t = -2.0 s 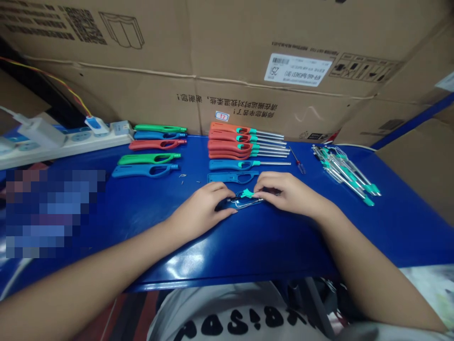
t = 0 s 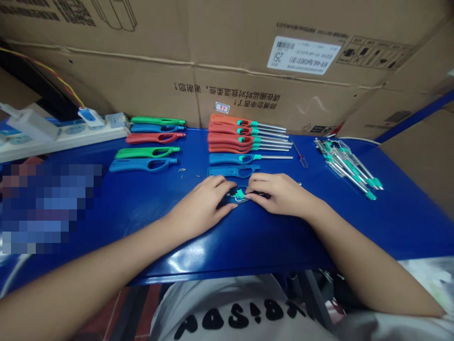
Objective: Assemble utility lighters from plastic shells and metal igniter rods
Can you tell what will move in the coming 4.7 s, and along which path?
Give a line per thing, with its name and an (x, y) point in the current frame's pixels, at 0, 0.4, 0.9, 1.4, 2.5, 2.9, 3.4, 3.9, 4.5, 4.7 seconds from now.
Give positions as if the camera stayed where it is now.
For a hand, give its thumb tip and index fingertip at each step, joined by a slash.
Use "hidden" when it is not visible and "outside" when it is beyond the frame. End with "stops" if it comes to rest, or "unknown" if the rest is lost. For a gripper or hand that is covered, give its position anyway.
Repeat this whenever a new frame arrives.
blue lighter body with metal rod: (240, 195) (241, 195) (250, 193) (249, 193) (241, 196) (246, 192) stops
small silvery gas cartridge: hidden hidden hidden hidden (227, 175) (231, 180) (232, 188) (231, 190) (228, 186) (229, 186)
left hand: (236, 204)/(238, 189) (229, 198)/(235, 191) (227, 203)/(237, 191) (227, 201)/(237, 193) (236, 182)/(232, 176) (239, 190)/(235, 181) (237, 194)/(238, 187) (237, 195)/(240, 188) (236, 190)/(236, 183) (236, 190)/(237, 183)
right hand: (247, 195)/(247, 197) (247, 194)/(246, 197) (278, 163)/(277, 166) (334, 170)/(332, 166) (245, 202)/(242, 200) (243, 186)/(247, 184) (247, 188)/(244, 179) (246, 192)/(242, 184) (247, 193)/(244, 190) (247, 186)/(242, 187)

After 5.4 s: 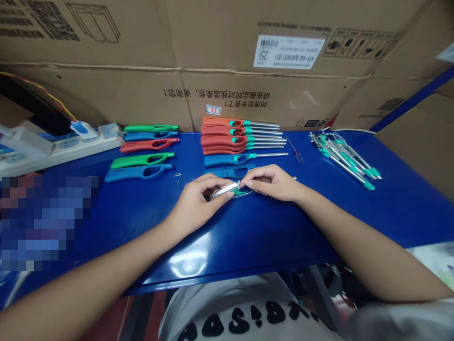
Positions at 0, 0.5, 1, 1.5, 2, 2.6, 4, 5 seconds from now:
left hand: (233, 193)/(235, 186) (233, 194)/(235, 186) (234, 196)/(236, 188) (233, 197)/(239, 189) (234, 194)/(238, 185) (235, 194)/(238, 188) (229, 197)/(230, 192) (227, 197)/(229, 197)
right hand: (244, 184)/(240, 189) (244, 185)/(240, 190) (243, 187)/(240, 191) (241, 189)/(241, 193) (241, 183)/(243, 184) (237, 187)/(246, 188) (244, 178)/(245, 172) (240, 198)/(237, 178)

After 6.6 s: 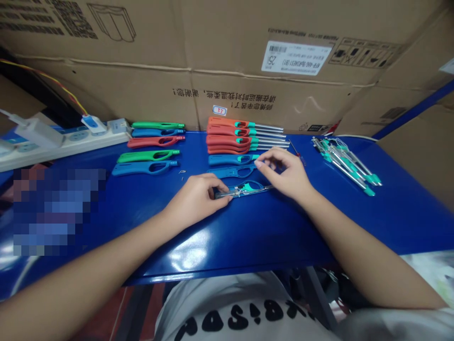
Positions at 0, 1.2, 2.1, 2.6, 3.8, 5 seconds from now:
left hand: (230, 197)/(229, 194) (237, 206)/(249, 195) (237, 206)/(250, 195) (238, 206)/(250, 195) (233, 199)/(246, 195) (234, 198)/(242, 195)
right hand: (255, 165)/(257, 167) (263, 194)/(259, 192) (264, 194)/(262, 194) (265, 194)/(261, 194) (270, 188)/(266, 186) (257, 177)/(252, 176)

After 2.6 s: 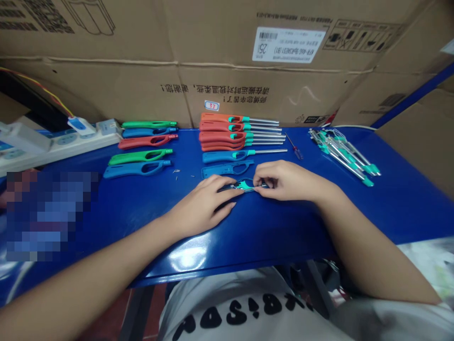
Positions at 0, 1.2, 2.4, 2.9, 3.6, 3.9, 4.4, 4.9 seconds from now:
blue plastic shell half: (226, 169) (226, 169) (228, 169) (233, 174) (234, 187) stops
left hand: (233, 204)/(246, 192) (228, 197)/(242, 192) (229, 196)/(238, 192) (222, 184)/(228, 170) (225, 199)/(229, 185) (224, 201)/(227, 187) (223, 199)/(225, 188) (220, 195)/(224, 185)
right hand: (261, 190)/(258, 190) (266, 184)/(262, 182) (253, 173)/(248, 173) (247, 169)/(251, 166) (247, 193)/(241, 181) stops

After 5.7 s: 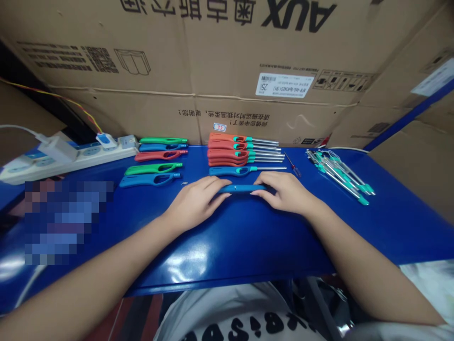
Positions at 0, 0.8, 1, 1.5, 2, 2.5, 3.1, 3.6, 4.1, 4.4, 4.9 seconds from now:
blue lighter body with metal rod: (241, 189) (240, 193) (241, 195) (238, 185) (239, 193) (238, 195) (238, 200) (247, 198) (248, 197) (252, 201) (251, 209)
blue plastic shell half: (237, 188) (236, 193) (238, 195) (234, 185) (234, 193) (233, 195) (234, 200) (242, 199) (242, 197) (246, 201) (246, 210)
small red-handled screwdriver: (294, 168) (294, 168) (294, 168) (294, 168) (294, 168) (294, 168) (294, 168) (294, 168) (294, 165) (304, 145) (220, 179)
left hand: (228, 197)/(230, 185) (235, 204)/(233, 194) (234, 204)/(235, 194) (227, 194)/(229, 187) (232, 201)/(235, 195) (227, 204)/(230, 198) (227, 208)/(233, 197) (232, 208)/(238, 192) (226, 205)/(236, 195) (228, 210)/(240, 199) (234, 220)/(246, 210)
right hand: (253, 192)/(255, 190) (255, 190)/(252, 189) (248, 195)/(245, 193) (267, 179)/(266, 178) (251, 195)/(248, 192) (252, 196)/(251, 194) (250, 201)/(251, 202) (267, 197)/(271, 193) (291, 172)/(298, 172) (301, 150)/(304, 153) (224, 176)/(225, 177)

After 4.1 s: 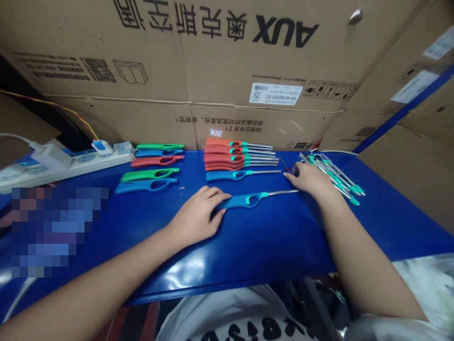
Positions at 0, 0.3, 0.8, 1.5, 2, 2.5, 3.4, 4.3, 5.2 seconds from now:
blue lighter body with metal rod: (244, 201) (248, 205) (247, 213) (252, 209) (254, 206) (254, 206) (249, 207) (244, 208) (243, 210)
blue plastic shell half: (238, 201) (242, 205) (243, 213) (247, 209) (250, 207) (250, 207) (244, 209) (240, 210) (239, 212)
small red-handled screwdriver: (288, 169) (296, 149) (218, 183) (250, 168) (251, 173) (252, 174) (244, 193) (238, 188) (236, 191)
left hand: (223, 209)/(233, 199) (225, 214)/(237, 203) (231, 224)/(242, 214) (237, 220)/(243, 206) (231, 202)/(230, 201) (233, 207)/(232, 206) (240, 219)/(237, 218) (237, 223)/(240, 204) (236, 220)/(240, 211)
right hand: (286, 175)/(292, 175) (293, 154)/(297, 157) (220, 180)/(222, 182) (259, 148)/(257, 160) (257, 152)/(253, 165) (255, 157)/(254, 169) (237, 198)/(231, 177) (235, 189)/(227, 169) (237, 195)/(221, 171)

